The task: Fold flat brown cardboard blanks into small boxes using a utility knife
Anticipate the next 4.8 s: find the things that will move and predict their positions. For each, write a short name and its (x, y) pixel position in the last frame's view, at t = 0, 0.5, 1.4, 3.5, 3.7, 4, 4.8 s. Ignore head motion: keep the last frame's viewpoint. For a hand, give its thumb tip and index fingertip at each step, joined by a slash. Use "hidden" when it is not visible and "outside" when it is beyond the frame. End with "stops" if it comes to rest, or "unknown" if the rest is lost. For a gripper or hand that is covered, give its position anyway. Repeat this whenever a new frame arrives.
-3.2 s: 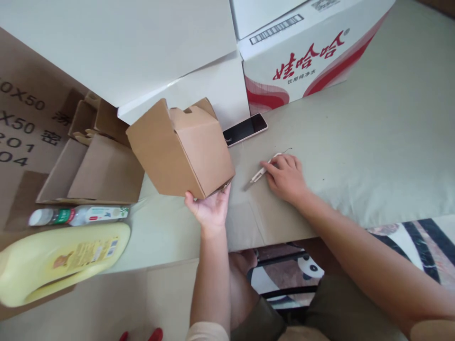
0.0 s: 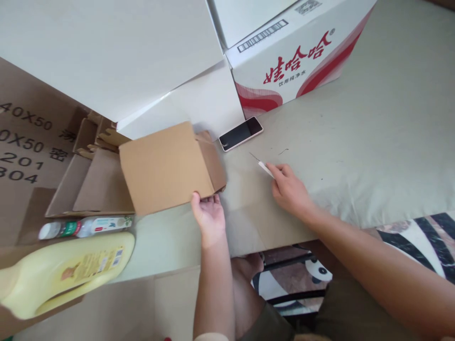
brown cardboard box: (171, 169) (234, 148) (262, 136) (236, 156) stops
white utility knife: (264, 168) (274, 176) hidden hidden hidden hidden hidden
left hand: (194, 192)/(196, 192) (257, 210)/(203, 180) (263, 205)/(229, 180) (202, 184)/(212, 184) (204, 182)/(213, 177) unknown
right hand: (274, 179)/(265, 166) (271, 185)/(267, 155) (273, 183)/(262, 162) (268, 180)/(267, 179) (270, 179)/(268, 180) (273, 177)/(270, 179) (277, 179)/(274, 179)

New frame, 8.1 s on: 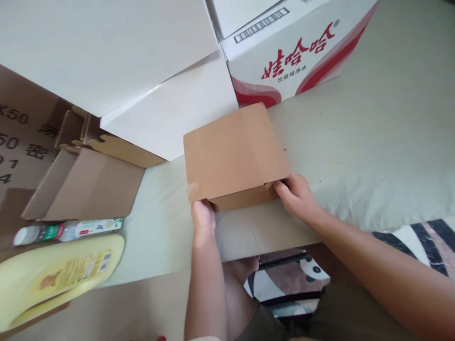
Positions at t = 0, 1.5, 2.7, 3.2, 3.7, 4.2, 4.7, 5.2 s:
brown cardboard box: (235, 156) (234, 156) (235, 155) (234, 170) (227, 195) (222, 186) (247, 153) outside
left hand: (195, 184)/(198, 173) (196, 185)/(201, 179) (196, 186)/(201, 179) (196, 192)/(198, 188) unknown
right hand: (276, 183)/(271, 187) (274, 185)/(269, 187) (275, 185)/(267, 185) (282, 184)/(279, 187) (289, 181)/(288, 190) (278, 171)/(272, 156) (295, 157)/(287, 158) outside

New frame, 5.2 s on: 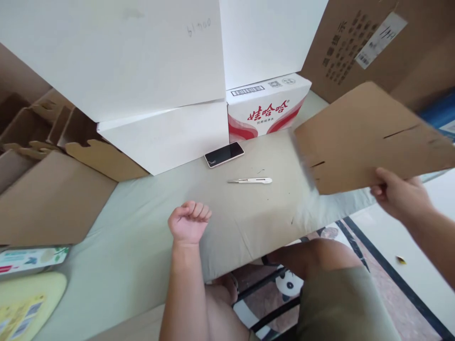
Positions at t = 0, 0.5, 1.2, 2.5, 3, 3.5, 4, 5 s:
brown cardboard box: (370, 137) hidden hidden hidden (318, 95) stops
brown cardboard box: (100, 152) (100, 152) (100, 152) hidden (258, 212) (270, 212) (231, 192) (267, 209)
left hand: (191, 209)/(185, 219) (185, 212)/(180, 219) (148, 236)/(151, 234) (67, 275)/(101, 276) (212, 233)/(225, 221) (233, 216)/(232, 211) (207, 232)/(219, 218) (273, 241)/(274, 218)
right hand: (369, 171)/(382, 168) (322, 122)/(324, 114) (169, 171)/(161, 164) unknown

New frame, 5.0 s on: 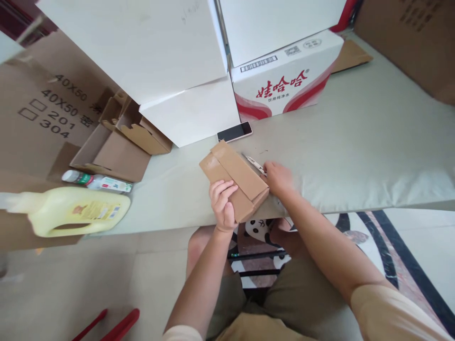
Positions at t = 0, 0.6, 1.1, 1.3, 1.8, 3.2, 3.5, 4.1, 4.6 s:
white utility knife: (255, 165) (283, 185) (264, 196) (264, 202) (268, 207) (282, 195) (284, 181) (277, 175) (277, 175)
left hand: (228, 203)/(238, 188) (237, 201)/(243, 186) stops
right hand: (264, 174)/(263, 171) (265, 201)/(270, 196) (260, 200)/(251, 200) (258, 205)/(254, 212) (262, 208)/(258, 216) (284, 193)/(274, 204) (285, 181)/(276, 188) (270, 177)/(267, 175) (270, 176)/(267, 175)

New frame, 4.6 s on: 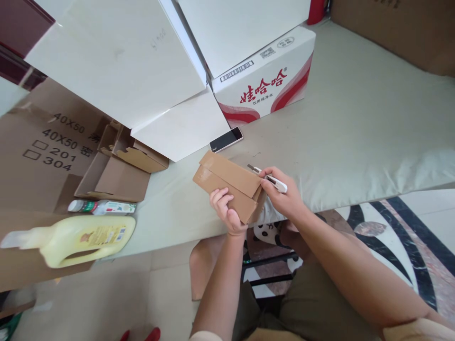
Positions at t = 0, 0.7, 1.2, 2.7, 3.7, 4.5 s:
white utility knife: (269, 179) (269, 177) (274, 170) (271, 168) (263, 170) (259, 164)
brown cardboard box: (229, 185) (230, 183) (229, 185) (218, 186) (225, 179) (224, 179)
left hand: (228, 211)/(234, 201) (230, 210)/(234, 199) (229, 211)/(234, 200) (200, 219)/(193, 202) (238, 182)/(233, 168) (244, 183)/(236, 168)
right hand: (262, 182)/(259, 181) (262, 179)/(259, 179) (267, 173)/(265, 170) (247, 192)/(243, 184) (271, 180)/(265, 164) (267, 178)/(259, 163)

